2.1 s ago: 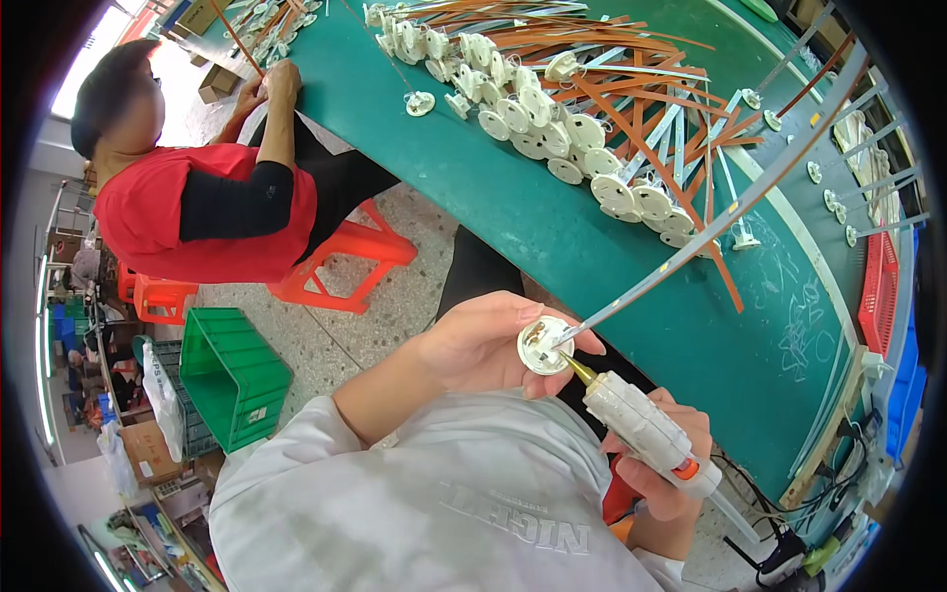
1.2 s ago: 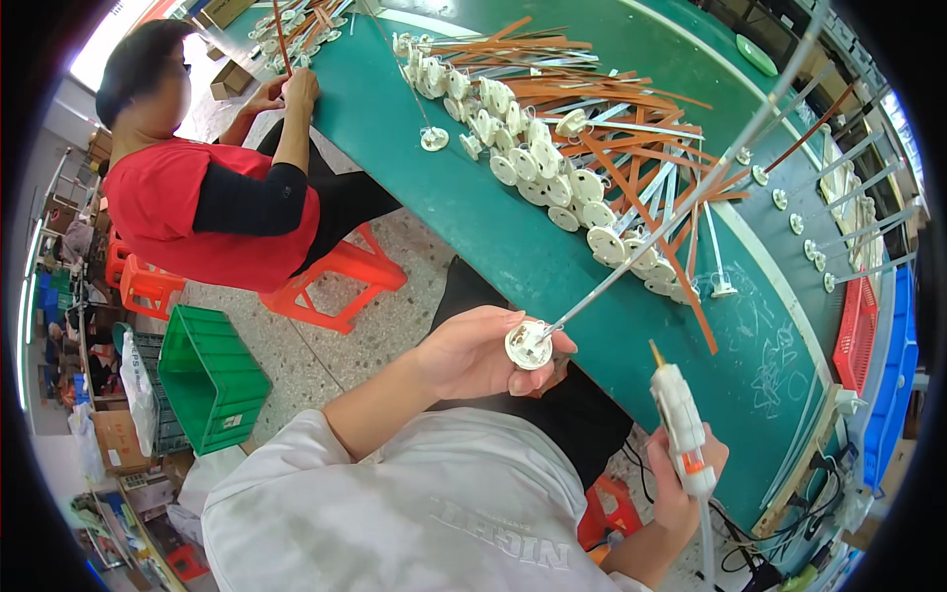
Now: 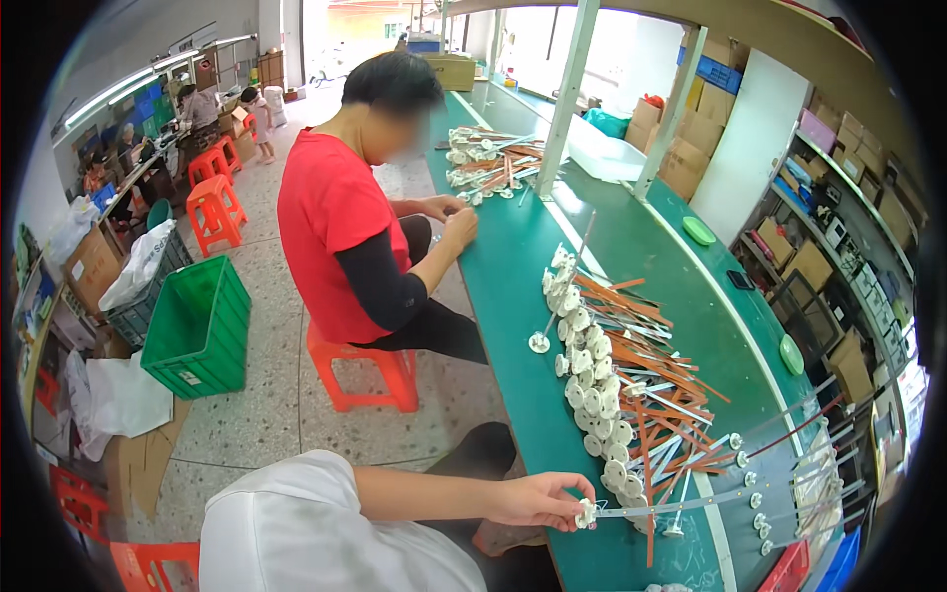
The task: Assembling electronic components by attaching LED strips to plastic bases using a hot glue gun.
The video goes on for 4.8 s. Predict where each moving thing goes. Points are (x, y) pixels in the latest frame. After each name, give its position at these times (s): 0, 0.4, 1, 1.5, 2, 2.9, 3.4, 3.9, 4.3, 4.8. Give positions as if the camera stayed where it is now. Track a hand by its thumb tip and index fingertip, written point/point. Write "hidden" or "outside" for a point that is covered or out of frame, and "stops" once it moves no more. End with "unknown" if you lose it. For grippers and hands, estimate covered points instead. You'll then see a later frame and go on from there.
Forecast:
LED strip with round white base: (703, 502) outside outside (812, 562) (804, 547) stops
LED strip with round white base: hidden hidden hidden hidden hidden (654, 461) (696, 552) (672, 571) (673, 559) (667, 509)
left hand: (583, 509)/(593, 503) (584, 572)/(605, 559) (622, 589)/(647, 572) (560, 462)/(552, 463) (561, 462)/(551, 462) (608, 454)/(628, 420) (569, 561)/(591, 542) (556, 576)/(582, 556) (555, 569)/(578, 541) (535, 524)/(560, 497)
right hand: outside outside/(667, 586) outside (774, 563)/(777, 567) (777, 578)/(777, 584) (662, 483)/(663, 479) (590, 590)/(610, 581) (559, 583)/(580, 579) (565, 568)/(584, 562) (549, 515)/(569, 502)

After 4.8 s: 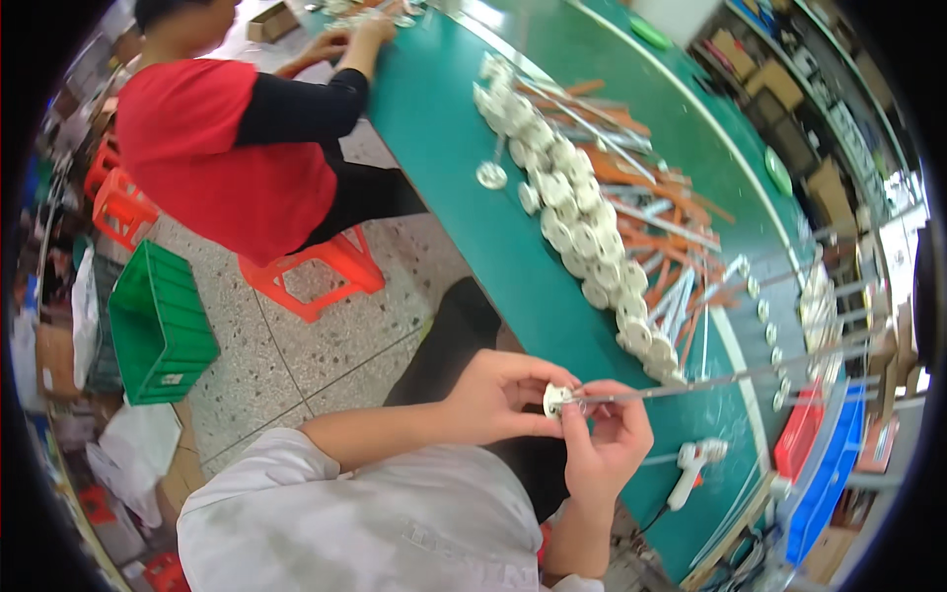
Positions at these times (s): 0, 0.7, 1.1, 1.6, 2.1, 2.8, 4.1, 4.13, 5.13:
LED strip with round white base: (710, 383) (667, 268) (602, 212) (630, 205) (638, 291) (623, 244) (609, 234) (610, 234) (631, 222)
left hand: (554, 428)/(574, 384) (530, 306)/(538, 258) (505, 273)/(507, 244) (507, 280)/(508, 254) (509, 279)/(504, 258) (512, 282)/(508, 250) (511, 279)/(503, 259) (512, 279)/(503, 260) (511, 275)/(511, 251)
right hand: (567, 409)/(588, 388) (554, 289)/(559, 284) (525, 255)/(530, 254) (524, 258)/(527, 262) (529, 269)/(532, 271) (542, 267)/(548, 265) (533, 261)/(542, 253) stops

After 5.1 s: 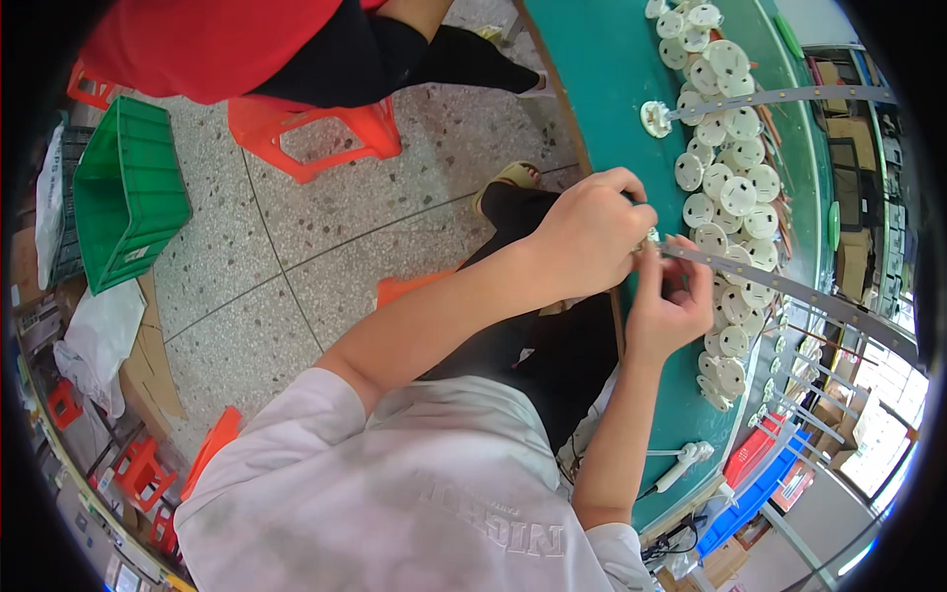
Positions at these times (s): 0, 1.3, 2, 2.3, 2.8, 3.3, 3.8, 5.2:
LED strip with round white base: (784, 286) (797, 304) (786, 360) (759, 371) (760, 367) (768, 347) (782, 460) (786, 294)
left hand: (635, 250)/(646, 223) (658, 274)/(676, 232) (663, 316)/(651, 299) (665, 301)/(672, 278) (684, 261)/(671, 257) (671, 266)/(659, 265) (680, 267)/(668, 262) (634, 156)/(661, 137)
right hand: (658, 244)/(675, 236) (689, 255)/(693, 252) (706, 300)/(707, 293) (687, 298)/(689, 296) (677, 294)/(681, 295) (674, 291)/(677, 290) (733, 403)/(738, 399) (694, 230)/(699, 225)

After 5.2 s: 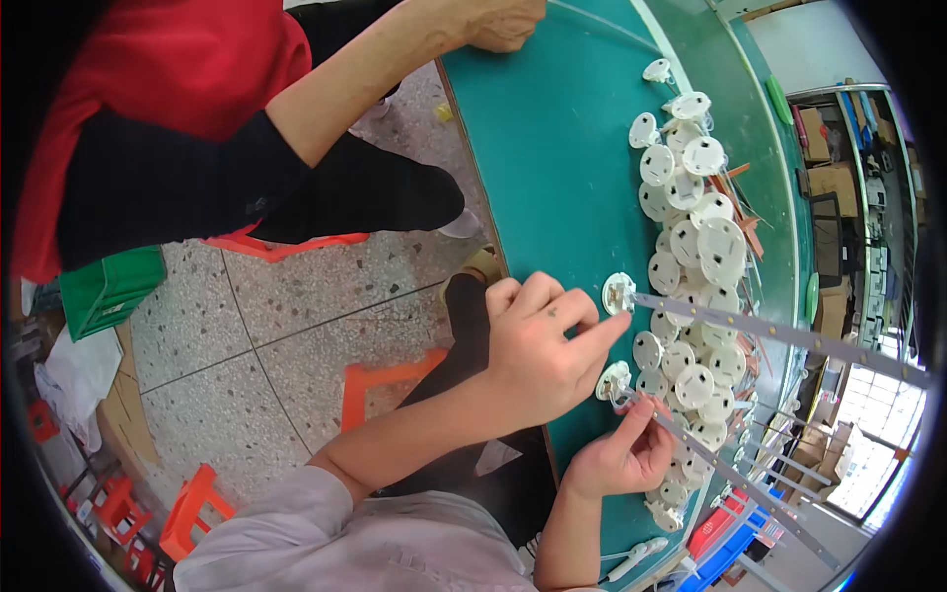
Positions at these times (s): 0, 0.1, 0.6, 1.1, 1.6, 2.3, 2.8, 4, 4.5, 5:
LED strip with round white base: (728, 472) (721, 476) (720, 455) (715, 456) (714, 457) (723, 460) (738, 440) (770, 478) (750, 539) (766, 511)
left hand: (590, 335)/(621, 321) (588, 340)/(621, 324) (590, 421)/(617, 401) (579, 421)/(612, 392) (581, 420)/(606, 389) (580, 412)/(607, 389) (574, 394)/(609, 384) (635, 486)/(664, 442) (622, 543)/(655, 516) (637, 498)/(669, 464)
right hand: (645, 405)/(652, 397) (643, 408)/(652, 401) (644, 410)/(652, 404) (639, 406)/(649, 404) (636, 404)/(644, 400) (632, 392)/(641, 390) (633, 380)/(640, 376) (670, 453)/(678, 448) (672, 507)/(669, 511) (666, 542)/(687, 544)

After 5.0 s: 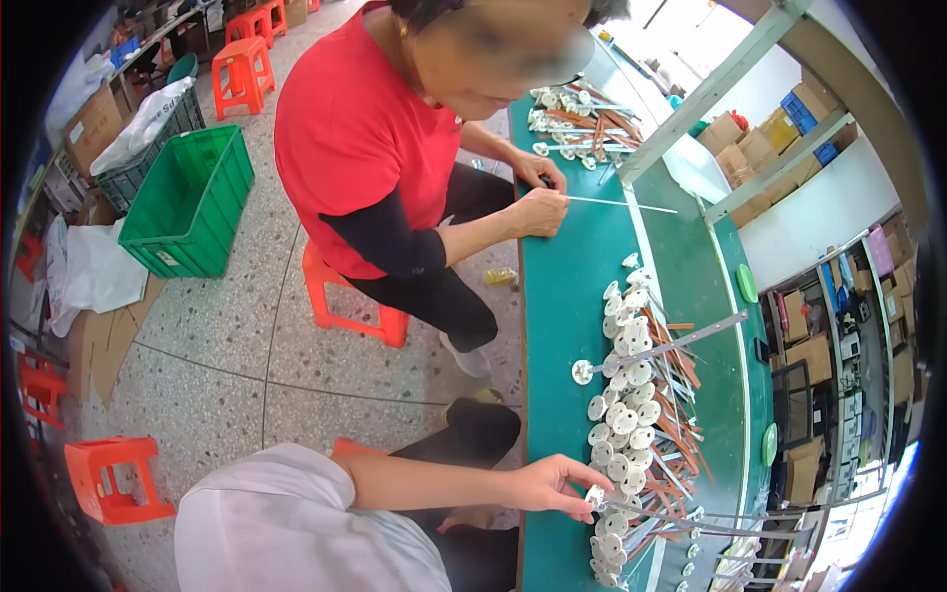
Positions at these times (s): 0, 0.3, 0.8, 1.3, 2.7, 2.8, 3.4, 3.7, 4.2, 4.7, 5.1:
LED strip with round white base: (703, 528) (712, 521) (683, 506) (668, 516) (661, 490) (660, 490) (663, 487) (670, 484) (674, 475) (667, 490) (676, 484)
left hand: (586, 512)/(612, 493) (595, 512)/(615, 504) (545, 502)/(568, 500) (544, 498)/(570, 487) (533, 515)/(559, 507) (534, 515)/(558, 503) (530, 516)/(556, 508) stops
right hand: outside outside outside outside outside/(507, 581) outside/(510, 581) outside/(520, 572) (499, 589)/(521, 568) (501, 587)/(522, 565) (497, 586)/(511, 577) (501, 588)/(518, 573)

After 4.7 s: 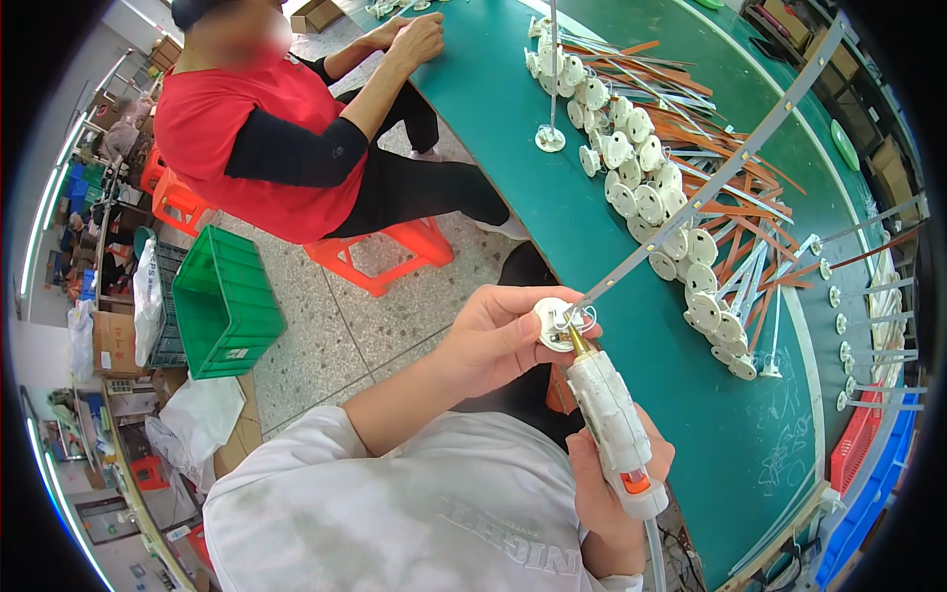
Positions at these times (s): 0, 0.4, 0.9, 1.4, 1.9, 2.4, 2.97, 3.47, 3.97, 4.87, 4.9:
white hot glue gun: (613, 422) (615, 423) (614, 422) (613, 425) (614, 430) (611, 435) (592, 436) (631, 466) stops
LED strip with round white base: (710, 189) (716, 175) (704, 170) (714, 174) (732, 210) (726, 200) (727, 203) (719, 329) (724, 377) stops
left hand: (528, 319)/(579, 295) (524, 316)/(579, 295) (520, 313)/(576, 295) (526, 317)/(580, 296) (533, 329)/(576, 285) (532, 324)/(576, 287) (523, 324)/(559, 272) (564, 344)/(571, 298) (572, 367)/(578, 322) stops
right hand: (575, 438)/(587, 417) (580, 440)/(593, 409) (575, 438)/(589, 423) (576, 439)/(588, 429) (582, 442)/(592, 425) (576, 446)/(588, 426) (567, 454)/(584, 445) (599, 477)/(606, 456) (591, 472)/(607, 450) (581, 481)/(603, 460) (581, 480)/(604, 460)

